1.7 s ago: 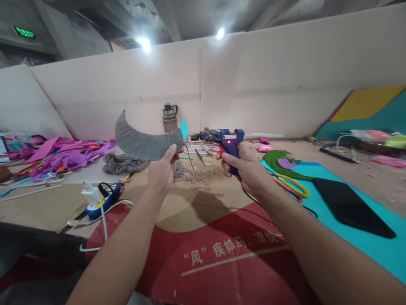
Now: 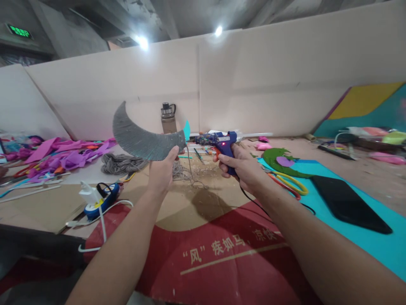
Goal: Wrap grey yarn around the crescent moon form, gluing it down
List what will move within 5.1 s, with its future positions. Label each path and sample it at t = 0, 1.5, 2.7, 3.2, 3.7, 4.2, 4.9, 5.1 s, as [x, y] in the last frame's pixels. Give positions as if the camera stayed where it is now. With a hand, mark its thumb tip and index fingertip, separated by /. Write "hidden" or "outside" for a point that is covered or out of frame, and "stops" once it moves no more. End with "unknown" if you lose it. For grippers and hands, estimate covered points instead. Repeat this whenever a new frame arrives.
yarn-wrapped crescent moon form: [143, 144] [157, 149] [174, 153] [173, 153] [173, 154] [174, 153] [174, 153] [171, 152]
blue hot glue gun: [225, 142] hidden hidden [225, 167] [225, 167] hidden hidden hidden
loose grey yarn strand: [190, 167] [197, 166] [208, 168] [207, 166] [207, 167] [208, 168] [210, 167] [211, 167]
left hand: [180, 146]/[171, 140] [190, 151]/[184, 150] [199, 160]/[197, 155] [197, 159]/[194, 156] [199, 160]/[198, 159] [200, 161]/[198, 156] [207, 164]/[202, 155] [209, 164]/[204, 158]
right hand: [217, 156]/[219, 150] [197, 164]/[198, 160] [208, 160]/[208, 157] [214, 164]/[206, 156] [209, 162]/[208, 165] [207, 162]/[210, 164] [210, 161]/[212, 162] [212, 161]/[212, 162]

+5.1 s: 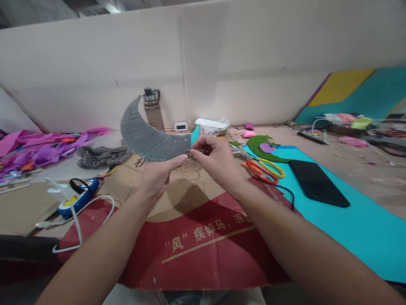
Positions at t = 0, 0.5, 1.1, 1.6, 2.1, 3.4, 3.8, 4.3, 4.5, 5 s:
yarn-wrapped crescent moon form: [147, 142] [147, 136] [151, 134] [150, 135] [153, 135] [168, 146] [172, 149] [174, 148] [175, 146] [186, 150]
loose grey yarn strand: [190, 158] [193, 157] [190, 159] [188, 158] [190, 160] [189, 174] [189, 174] [189, 174] hidden hidden
left hand: [189, 155]/[184, 148] [189, 155]/[183, 153] [189, 154]/[180, 144] [184, 154]/[177, 153] [184, 157]/[180, 150] [188, 165]/[183, 158] [188, 167]/[185, 153] [187, 162]/[185, 152] [189, 163]/[186, 149] [183, 160]/[180, 158]
right hand: [193, 151]/[193, 152] [195, 154]/[194, 153] [191, 154]/[192, 155] [191, 153]/[192, 155] [194, 153]/[199, 142] [192, 160]/[191, 152] [192, 159]/[193, 150] [193, 158]/[193, 149] [193, 157]/[194, 147] [197, 154]/[203, 149]

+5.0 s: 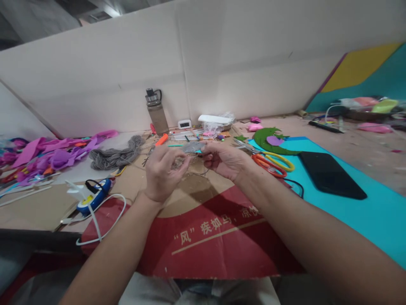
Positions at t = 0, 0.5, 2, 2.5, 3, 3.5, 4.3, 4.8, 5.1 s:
yarn-wrapped crescent moon form: [189, 148] [192, 154] [171, 150] [153, 153] [159, 155] [174, 146] [151, 128] [162, 133] [165, 142]
loose grey yarn strand: hidden hidden [196, 136] [198, 131] [189, 136] [197, 147] [187, 158] [191, 151] [196, 156]
left hand: [187, 158]/[184, 156] [191, 161]/[195, 151] [185, 128]/[184, 125] [172, 120]/[171, 121] [176, 140]/[177, 139] [188, 141]/[182, 126] [174, 147]/[173, 144] [176, 155]/[177, 149] [173, 161]/[174, 157]
right hand: [201, 152]/[206, 146] [199, 155]/[203, 151] [198, 139]/[199, 135] [201, 134]/[201, 139] [196, 135]/[191, 138] [200, 141]/[198, 144] [191, 154]/[189, 125] [193, 153]/[184, 143] [198, 145]/[196, 149]

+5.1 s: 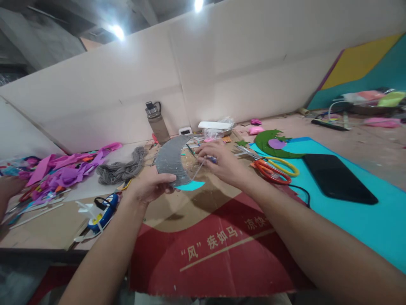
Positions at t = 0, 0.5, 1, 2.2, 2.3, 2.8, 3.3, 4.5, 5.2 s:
yarn-wrapped crescent moon form: [167, 159] [170, 171] [144, 154] [153, 142] [152, 143] [154, 147] [144, 146] [132, 156] [135, 156]
blue hot glue gun: [213, 160] [213, 160] [213, 160] [213, 160] [213, 160] [213, 160] [213, 160] [196, 149] [195, 150]
loose grey yarn strand: [199, 169] [206, 169] [194, 167] [192, 171] [192, 171] [193, 166] [174, 173] stops
left hand: [176, 178]/[177, 172] [173, 197]/[172, 190] [161, 167]/[158, 161] [178, 154]/[172, 149] [177, 154]/[170, 150] [178, 158]/[174, 154] [177, 160]/[171, 161] [160, 155]/[156, 159] [163, 156]/[157, 158]
right hand: [199, 159]/[198, 163] [225, 136]/[221, 140] [220, 150]/[214, 144] [193, 165]/[195, 172] [192, 167]/[193, 173] [196, 161]/[195, 162] [212, 149]/[214, 158] [197, 159]/[199, 155] [197, 160]/[197, 154]

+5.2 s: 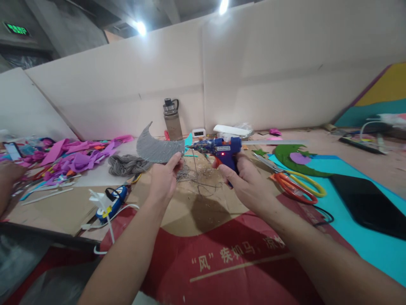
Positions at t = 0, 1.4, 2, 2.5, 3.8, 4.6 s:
right hand: [220, 163]/[219, 156] [219, 166]/[220, 166] [219, 166]/[219, 165] [221, 165]/[219, 160] [220, 166]/[221, 167] [223, 164]/[224, 161]

